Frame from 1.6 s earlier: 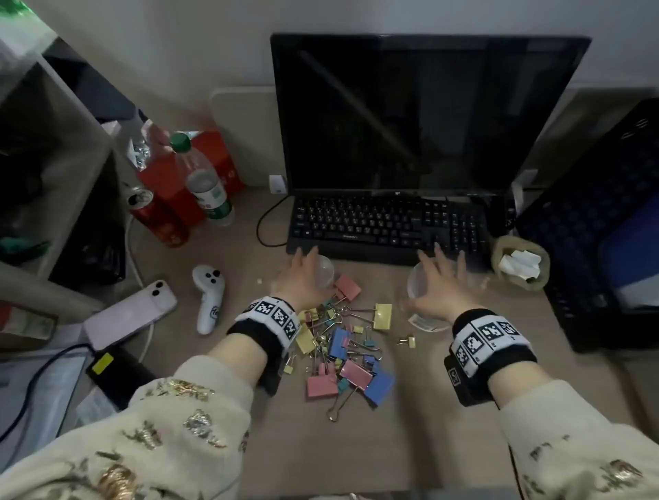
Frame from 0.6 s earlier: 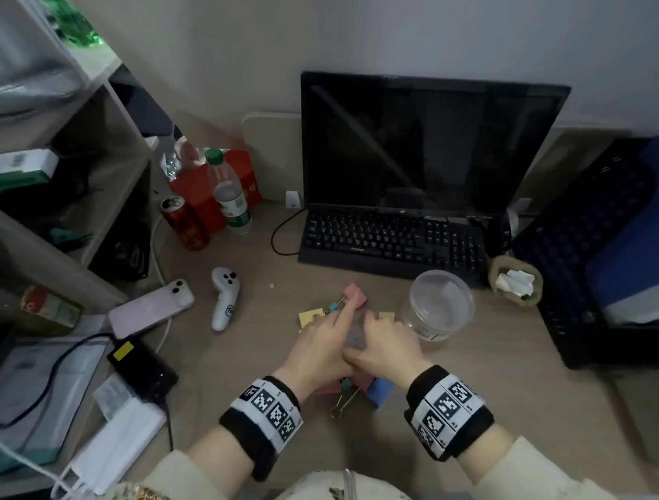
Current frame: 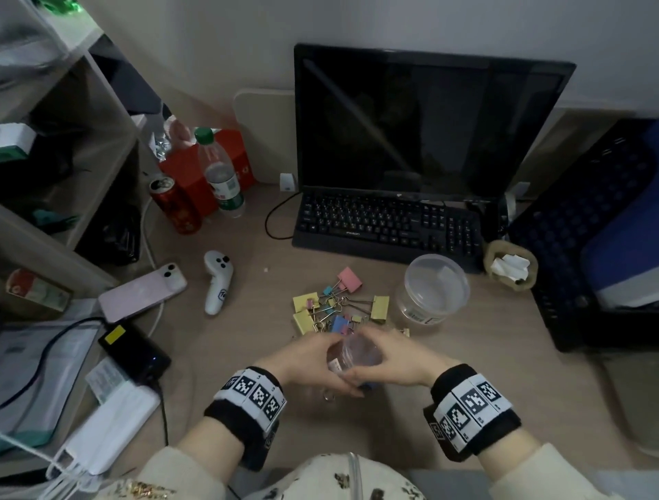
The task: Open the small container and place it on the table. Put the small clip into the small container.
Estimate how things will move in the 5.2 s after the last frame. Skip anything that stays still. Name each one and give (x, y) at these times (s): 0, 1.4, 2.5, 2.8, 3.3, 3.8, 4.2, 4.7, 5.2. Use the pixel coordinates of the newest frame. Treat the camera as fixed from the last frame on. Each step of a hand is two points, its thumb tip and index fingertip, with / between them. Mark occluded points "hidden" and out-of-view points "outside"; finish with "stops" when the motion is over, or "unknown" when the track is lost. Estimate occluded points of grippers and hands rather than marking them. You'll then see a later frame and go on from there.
small clear plastic container: (348, 356) (293, 319) (257, 321) (257, 325) (281, 319) stops
small round clear lid: (360, 349) hidden (427, 359) stops
small yellow binder clip: (405, 332) hidden (261, 319) (259, 322) hidden hidden hidden hidden hidden
left hand: (358, 393)/(353, 355) (312, 337)/(288, 301) (279, 333)/(253, 306) (277, 338)/(250, 309) (301, 336)/(282, 303) (295, 330)/(276, 296) (296, 330)/(276, 297) (302, 329)/(283, 296) (298, 329)/(280, 293)
right hand: (344, 375)/(350, 339) (403, 341)/(400, 318) (291, 360)/(283, 341) (295, 356)/(289, 353) (295, 300)/(287, 293) (334, 303)/(327, 296) (335, 303)/(332, 298) (292, 304)/(290, 294) (314, 305)/(313, 291)

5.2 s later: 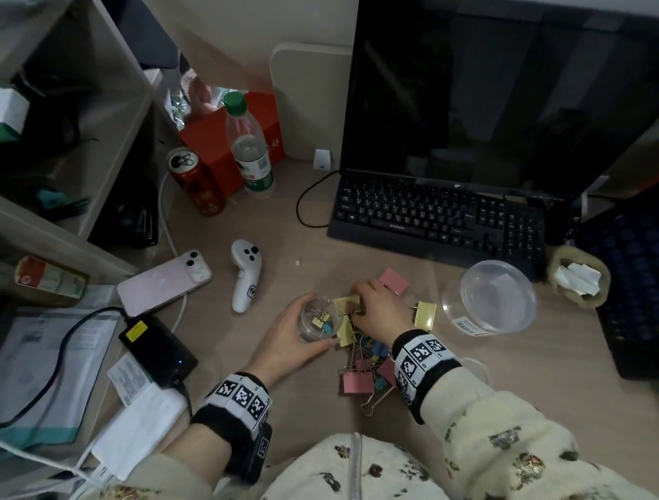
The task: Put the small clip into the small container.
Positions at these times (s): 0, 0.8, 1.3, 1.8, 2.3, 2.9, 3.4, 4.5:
small clear plastic container: (318, 320) (316, 319) (314, 316) (320, 336) (326, 354) (342, 351) (339, 355) (337, 351)
large pink binder clip: (387, 370) (387, 370) (387, 370) (387, 370) (398, 372) (443, 357) (450, 372) (450, 372)
left hand: (338, 341)/(316, 294) (335, 341)/(314, 294) (335, 338)/(311, 292) (339, 360)/(318, 312) (348, 379)/(325, 327) (360, 380)/(341, 326) (363, 382)/(341, 331) (359, 378)/(336, 328)
right hand: (352, 309)/(350, 292) (352, 310)/(348, 299) (353, 293)/(356, 287) (388, 336)/(385, 329) (392, 381)/(401, 343) (433, 353)/(445, 347) (381, 387)/(365, 356) (384, 347)/(377, 335)

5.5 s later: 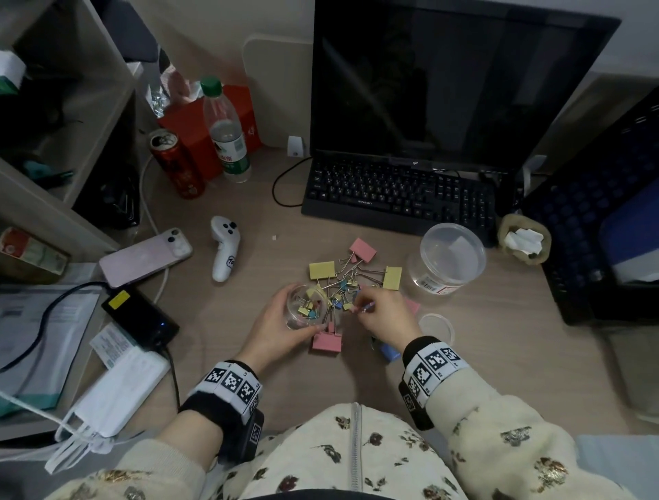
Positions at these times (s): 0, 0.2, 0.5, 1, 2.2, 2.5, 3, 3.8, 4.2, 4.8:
small clear plastic container: (307, 307) (312, 308) (307, 305) (293, 308) (309, 302) (300, 298) (300, 293) (300, 297) (305, 302) (304, 308)
left hand: (325, 327)/(304, 287) (331, 329)/(312, 288) (329, 327)/(307, 288) (315, 325)/(292, 287) (325, 323)/(303, 282) (319, 316)/(295, 277) (318, 311)/(295, 274) (320, 316)/(299, 278) (325, 323)/(304, 285) (323, 328)/(299, 288)
right hand: (360, 312)/(354, 310) (345, 299)/(338, 296) (346, 300)/(333, 288) (326, 332)/(330, 319) (358, 295)/(352, 280) (352, 310)/(337, 289) (348, 305)/(335, 300) (361, 326)/(353, 323) (357, 334)/(355, 331) (350, 332)/(341, 319)

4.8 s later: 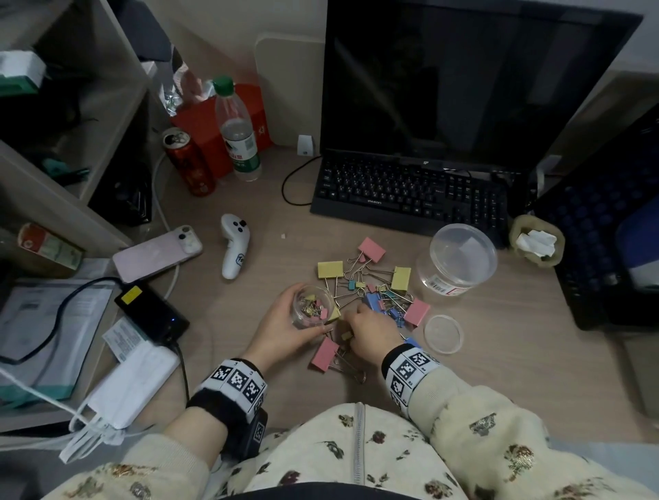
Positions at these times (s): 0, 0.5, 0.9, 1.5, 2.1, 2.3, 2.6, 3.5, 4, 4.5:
small clear plastic container: (312, 307) (322, 304) (314, 300) (311, 306) (308, 302) (309, 302) (314, 304) (295, 309) (301, 305) (305, 304)
left hand: (331, 327)/(307, 287) (343, 326)/(324, 284) (338, 322)/(314, 280) (330, 327)/(306, 286) (327, 323)/(306, 282) (329, 322)/(307, 283) (337, 326)/(323, 287) (317, 328)/(292, 289) (321, 327)/(298, 287) (325, 325)/(303, 284)
right hand: (357, 331)/(349, 319) (350, 298)/(341, 284) (365, 312)/(356, 305) (362, 348)/(344, 328) (369, 333)/(361, 325) (365, 318)/(358, 316) (332, 304)/(326, 295) (343, 351)/(331, 329) (360, 337)/(356, 324) (363, 339)/(358, 325)

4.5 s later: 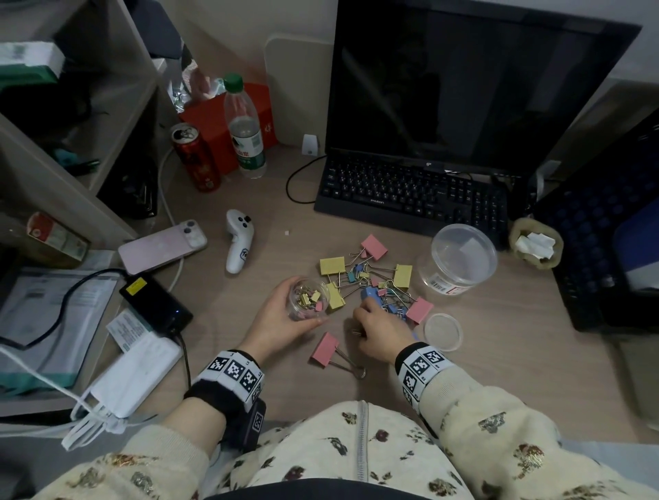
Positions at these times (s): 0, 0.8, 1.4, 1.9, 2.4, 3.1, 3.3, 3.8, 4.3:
small clear plastic container: (308, 299) (331, 291) (322, 294) (330, 292) (330, 280) (333, 276) (340, 275) (333, 273) (330, 275)
left hand: (328, 319)/(306, 279) (350, 317)/(333, 275) (340, 317)/(321, 276) (350, 315)/(337, 276) (346, 304)/(330, 263) (348, 298)/(331, 259) (358, 296)/(340, 259) (349, 293)/(329, 257) (346, 294)/(324, 258)
right hand: (364, 335)/(359, 321) (365, 286)/(350, 268) (371, 335)/(367, 325) (344, 288)/(348, 281) (395, 302)/(382, 283) (385, 270)/(386, 269) (359, 264)/(356, 256) (381, 285)/(373, 272) (382, 282)/(376, 279)

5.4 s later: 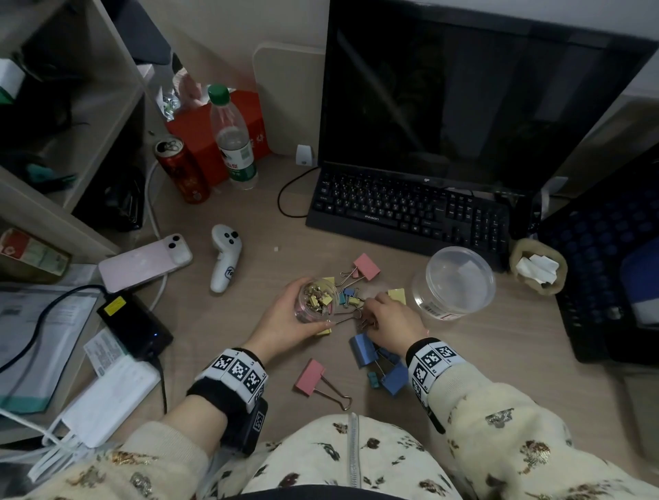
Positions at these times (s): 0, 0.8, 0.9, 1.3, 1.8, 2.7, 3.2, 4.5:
small clear plastic container: (316, 301) (317, 304) (320, 303) (327, 305) (338, 308) (336, 329) (346, 327) (332, 317)
small teal binder clip: (373, 379) (373, 379) (373, 379) (373, 379) (373, 379) (375, 376) (349, 327) (337, 315)
left hand: (336, 326)/(313, 280) (335, 328)/(313, 280) (338, 330)/(316, 282) (339, 332)/(326, 282) (355, 337)/(342, 287) (350, 363)/(338, 306) (359, 360)/(349, 306) (346, 347)/(334, 297)
right hand: (372, 327)/(366, 311) (375, 299)/(372, 297) (375, 297)/(373, 295) (391, 308)/(390, 312) (356, 292)/(354, 292) (381, 381)/(374, 364) (390, 316)/(389, 307) (386, 325)/(381, 323)

